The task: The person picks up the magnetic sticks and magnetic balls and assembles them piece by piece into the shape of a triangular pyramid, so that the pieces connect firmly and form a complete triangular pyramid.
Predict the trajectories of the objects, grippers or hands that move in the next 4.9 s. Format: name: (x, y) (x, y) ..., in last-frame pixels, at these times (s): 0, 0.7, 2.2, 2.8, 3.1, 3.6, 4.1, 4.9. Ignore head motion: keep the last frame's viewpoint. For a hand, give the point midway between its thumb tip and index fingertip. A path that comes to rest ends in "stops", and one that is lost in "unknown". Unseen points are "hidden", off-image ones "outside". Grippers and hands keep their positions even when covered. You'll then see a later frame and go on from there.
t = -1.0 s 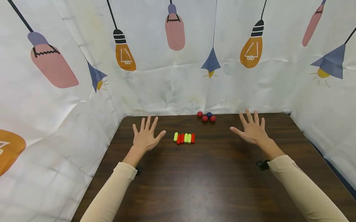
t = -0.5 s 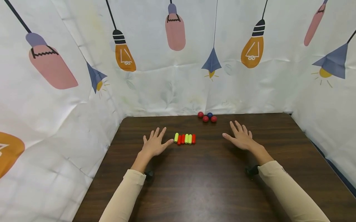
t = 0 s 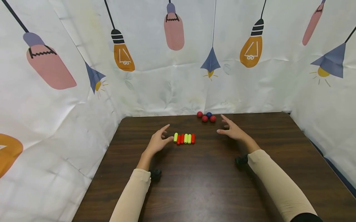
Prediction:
yellow magnetic stick: (176, 137) (176, 137) (174, 137) (173, 137) (173, 137) (172, 139) (172, 139) (192, 144)
red magnetic ball: (212, 118) (212, 118) (213, 119) (214, 120) (214, 122) (215, 125) (216, 129) (206, 139)
left hand: (166, 132) (167, 133) (170, 137) (169, 137) (169, 137) (167, 139) (166, 140) (186, 146)
right hand: (215, 122) (210, 119) (208, 119) (208, 121) (209, 122) (209, 125) (210, 129) (201, 139)

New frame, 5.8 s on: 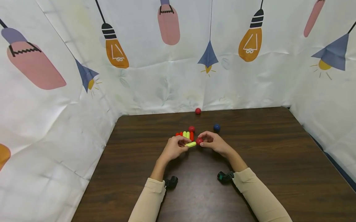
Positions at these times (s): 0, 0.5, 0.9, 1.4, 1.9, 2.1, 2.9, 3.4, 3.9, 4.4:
yellow magnetic stick: (191, 144) (192, 146) (192, 151) (190, 154) (191, 157) (191, 157) (189, 160) (188, 159) (190, 154) (191, 153)
red magnetic ball: (200, 141) (199, 142) (198, 145) (197, 150) (197, 150) (197, 151) (181, 154) (179, 154) (180, 152) (182, 150)
blue magnetic ball: (216, 128) (216, 128) (216, 128) (216, 128) (216, 128) (216, 128) (216, 128) (208, 176) (207, 162) (207, 153)
left hand: (184, 146) (186, 148) (188, 149) (185, 151) (189, 149) (190, 150) (178, 156) (176, 156) (177, 155) (179, 151)
right hand: (194, 142) (194, 143) (196, 143) (216, 132) (212, 129) (212, 133) (215, 167) (201, 179) (200, 163) (201, 154)

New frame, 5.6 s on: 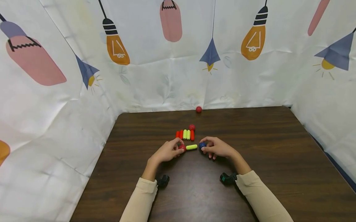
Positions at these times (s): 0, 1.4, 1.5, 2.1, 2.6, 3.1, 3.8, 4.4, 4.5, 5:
red magnetic stick: (192, 135) (192, 135) (192, 135) (192, 135) (192, 135) (192, 135) (196, 135) (197, 135) (197, 135) (202, 136)
right hand: (195, 147) (197, 147) (197, 147) (198, 138) (189, 127) (186, 128) (190, 127) (191, 127) (192, 127) (196, 130)

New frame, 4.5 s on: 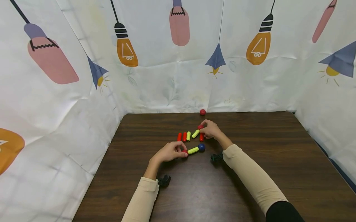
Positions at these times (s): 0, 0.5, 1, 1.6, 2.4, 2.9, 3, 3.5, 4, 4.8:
yellow magnetic stick: (193, 150) (193, 150) (193, 150) (193, 150) (196, 148) (196, 149) (196, 149) (195, 156) (195, 158) (195, 159)
red magnetic ball: (185, 153) (185, 153) (185, 153) (185, 153) (191, 155) (192, 157) (193, 159) (195, 166) (199, 168) (200, 169)
blue magnetic ball: (201, 147) (201, 147) (201, 147) (201, 147) (200, 142) (200, 142) (199, 142) (196, 147) (191, 150) (190, 151)
red magnetic stick: (201, 137) (206, 137) (206, 139) (211, 140) (209, 145) (207, 146) (206, 146) (204, 149) (200, 149) (199, 150)
left hand: (181, 155) (181, 155) (181, 155) (181, 155) (187, 156) (190, 152) (190, 152) (187, 151) stops
right hand: (196, 129) (200, 132) (202, 140) (206, 141) (204, 147) (203, 148) (202, 148) (200, 150) stops

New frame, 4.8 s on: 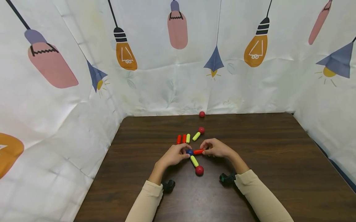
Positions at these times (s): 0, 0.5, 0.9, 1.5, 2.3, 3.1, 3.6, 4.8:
red magnetic ball: (201, 130) (201, 130) (200, 130) (202, 129) (202, 128) (211, 127) (217, 135) (204, 146)
right hand: (197, 153) (198, 145) (197, 129) (196, 131) (198, 130) (206, 128) (210, 137) (198, 148)

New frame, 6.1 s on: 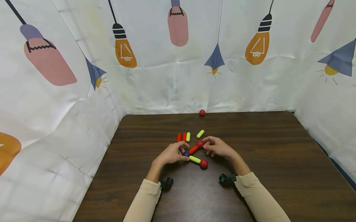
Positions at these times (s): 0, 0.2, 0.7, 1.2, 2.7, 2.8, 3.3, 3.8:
yellow magnetic stick: (200, 134) (200, 134) (200, 134) (200, 134) (207, 137) (209, 138) (212, 140) (211, 142)
right hand: (198, 145) (197, 145) (197, 145) (202, 140) (201, 138) (202, 139) (206, 140) (204, 141)

